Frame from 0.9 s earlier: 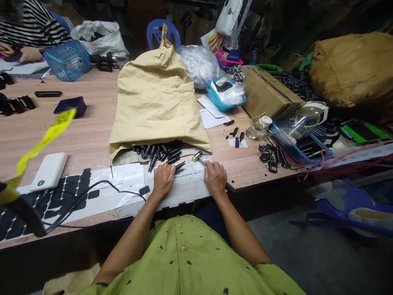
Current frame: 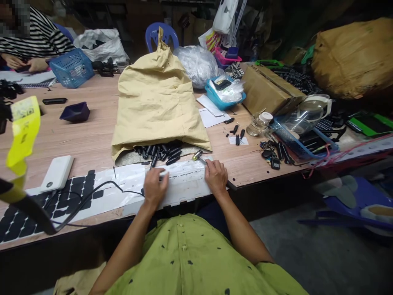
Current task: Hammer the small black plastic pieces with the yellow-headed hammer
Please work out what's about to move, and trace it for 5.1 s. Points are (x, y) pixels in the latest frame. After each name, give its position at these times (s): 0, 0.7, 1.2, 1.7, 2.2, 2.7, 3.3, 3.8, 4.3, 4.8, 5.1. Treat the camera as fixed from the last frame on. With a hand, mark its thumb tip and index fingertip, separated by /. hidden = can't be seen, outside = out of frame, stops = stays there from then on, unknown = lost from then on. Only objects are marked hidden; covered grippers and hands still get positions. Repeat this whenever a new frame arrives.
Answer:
yellow-headed hammer: (203, 161) (203, 161) (194, 168) (189, 174) (203, 162) (201, 162) (200, 161) (200, 161) (191, 167) (191, 167) (187, 168)
small black plastic piece: (154, 161) (178, 169) (181, 169) (177, 170) (179, 166) (184, 177) hidden hidden hidden hidden hidden
small black plastic piece: (173, 160) (173, 160) (173, 160) (173, 160) (173, 160) (173, 160) (173, 160) (178, 165) stops
left hand: (167, 173)/(167, 172) (177, 171)/(178, 168) (180, 170)/(181, 168) (180, 170)/(182, 169) (175, 166)/(177, 173) (182, 178)/(181, 181) (183, 182)/(183, 177) (175, 167)/(175, 165) (177, 167)/(178, 164) stops
right hand: (207, 166)/(205, 161) (208, 165)/(204, 160) (199, 174)/(192, 168) (194, 177)/(187, 172) (208, 166)/(204, 161) (205, 166)/(202, 161) (204, 165)/(201, 160) (203, 164)/(200, 159) (197, 171)/(191, 166) (195, 171)/(189, 166) (193, 172)/(187, 167)

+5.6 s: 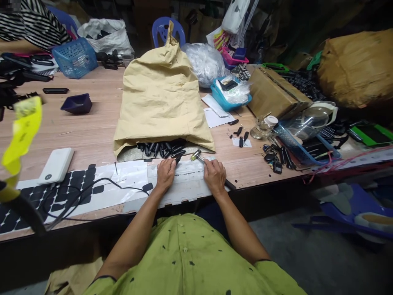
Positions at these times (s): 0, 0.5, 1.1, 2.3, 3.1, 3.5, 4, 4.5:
yellow-headed hammer: (202, 161) (201, 160) (200, 160) (195, 166) (187, 170) (201, 158) (196, 160) (195, 160)
small black plastic piece: (177, 160) (193, 187) hidden hidden hidden hidden hidden hidden
small black plastic piece: hidden hidden (176, 153) (179, 165) (178, 166) (179, 161) (177, 160) (190, 207)
left hand: (173, 161)/(177, 162) (186, 186)/(189, 186) (189, 188)/(189, 188) (179, 166)/(179, 164) (179, 167)/(180, 166) (175, 163)/(178, 163) (171, 161)/(174, 170) (188, 210)/(189, 207)
right hand: (206, 165)/(202, 160) (204, 165)/(201, 159) (203, 164)/(200, 159) (200, 170)/(193, 165) (193, 174)/(186, 168) (204, 162)/(200, 157) (201, 164)/(197, 160) (198, 164)/(195, 159)

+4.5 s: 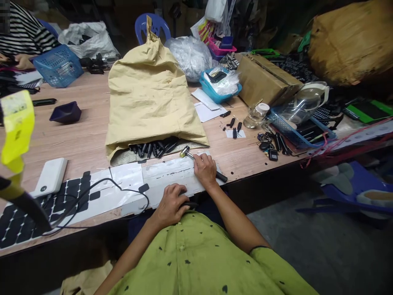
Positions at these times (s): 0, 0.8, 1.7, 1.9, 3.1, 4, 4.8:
yellow-headed hammer: (192, 157) (191, 157) (185, 163) (185, 164) (195, 155) stops
small black plastic piece: hidden (172, 150) (174, 162) (174, 163) (175, 161) hidden hidden
left hand: (188, 207)/(190, 204) (171, 154)/(170, 152) (174, 165)/(175, 162) (174, 165)/(175, 162) (167, 161)/(170, 167) (179, 177)/(179, 172) (173, 165)/(173, 162)
right hand: (195, 160)/(192, 156) (194, 159)/(192, 156) (190, 167)/(183, 163) (189, 168)/(182, 164) (198, 159)/(195, 155) stops

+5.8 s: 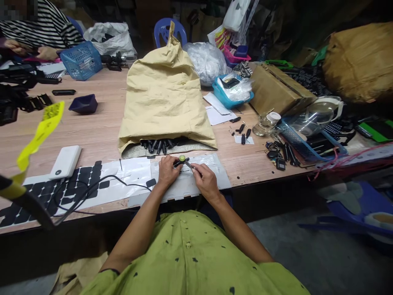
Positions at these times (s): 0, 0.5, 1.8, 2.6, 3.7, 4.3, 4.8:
yellow-headed hammer: (190, 166) (203, 156) (200, 156) (199, 156) (200, 156) (193, 163) (185, 168)
left hand: (179, 165)/(179, 162) (177, 162)/(179, 161) (175, 164)/(178, 164) (186, 191)/(185, 189) (178, 166)/(179, 163) stops
right hand: (193, 169)/(187, 164) (206, 159)/(201, 155) (203, 160)/(200, 156) (202, 160)/(200, 156) (203, 160)/(200, 155) (197, 168)/(190, 161) (191, 172)/(184, 165)

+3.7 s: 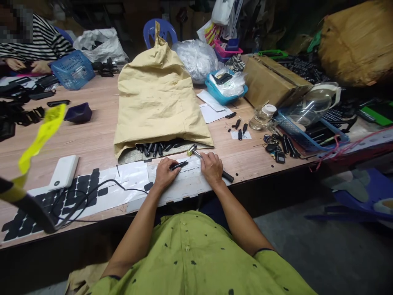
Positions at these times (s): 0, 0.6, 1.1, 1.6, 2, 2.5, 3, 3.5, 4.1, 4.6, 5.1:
yellow-headed hammer: (198, 155) (191, 163) (184, 169) (199, 156) (198, 155) (196, 155) (196, 155) (196, 155) (199, 155) (190, 163) (186, 166)
small black plastic piece: (180, 165) (180, 164) (180, 164) (180, 164) (180, 161) (191, 200) hidden hidden hidden hidden hidden
small black plastic piece: hidden hidden hidden hidden hidden hidden hidden (159, 155) (178, 162) stops
left hand: (177, 168)/(178, 164) (178, 167)/(179, 164) (178, 167)/(177, 166) (177, 167)/(178, 165) (173, 160)/(176, 166) (186, 199)/(187, 198) (174, 168)/(173, 165) (159, 158)/(158, 158) (174, 166)/(175, 163) stops
right hand: (202, 159)/(198, 154) (195, 168)/(188, 162) (190, 172)/(183, 166) (203, 159)/(199, 154) (201, 159)/(198, 154) (200, 159)/(197, 155) (200, 158)/(197, 155) (199, 158)/(197, 155) (202, 159)/(197, 152) (194, 167)/(187, 161) (191, 169)/(183, 164)

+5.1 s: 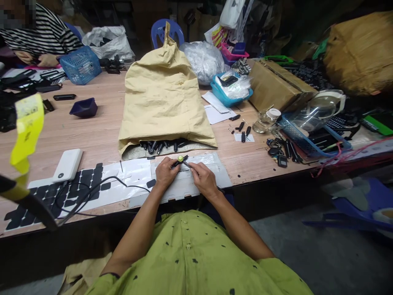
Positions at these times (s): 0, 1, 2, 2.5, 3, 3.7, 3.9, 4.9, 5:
yellow-headed hammer: (188, 165) (198, 156) (198, 156) (198, 155) (194, 161) (187, 168) (196, 156) stops
small black plastic piece: hidden hidden (172, 147) (179, 163) (180, 163) (180, 163) (181, 161) (177, 159) (178, 159)
left hand: (177, 164)/(179, 162) (174, 166)/(176, 172) (173, 147)/(170, 147) (177, 166)/(177, 164) (177, 166)/(179, 163) (178, 166)/(179, 164) (178, 164)/(179, 163) (171, 160)/(171, 170) (172, 161)/(172, 168)
right hand: (192, 168)/(185, 163) (202, 160)/(199, 155) (200, 159)/(199, 155) (202, 159)/(199, 155) (198, 165)/(192, 160) (192, 170)/(186, 165) (201, 161)/(195, 155) stops

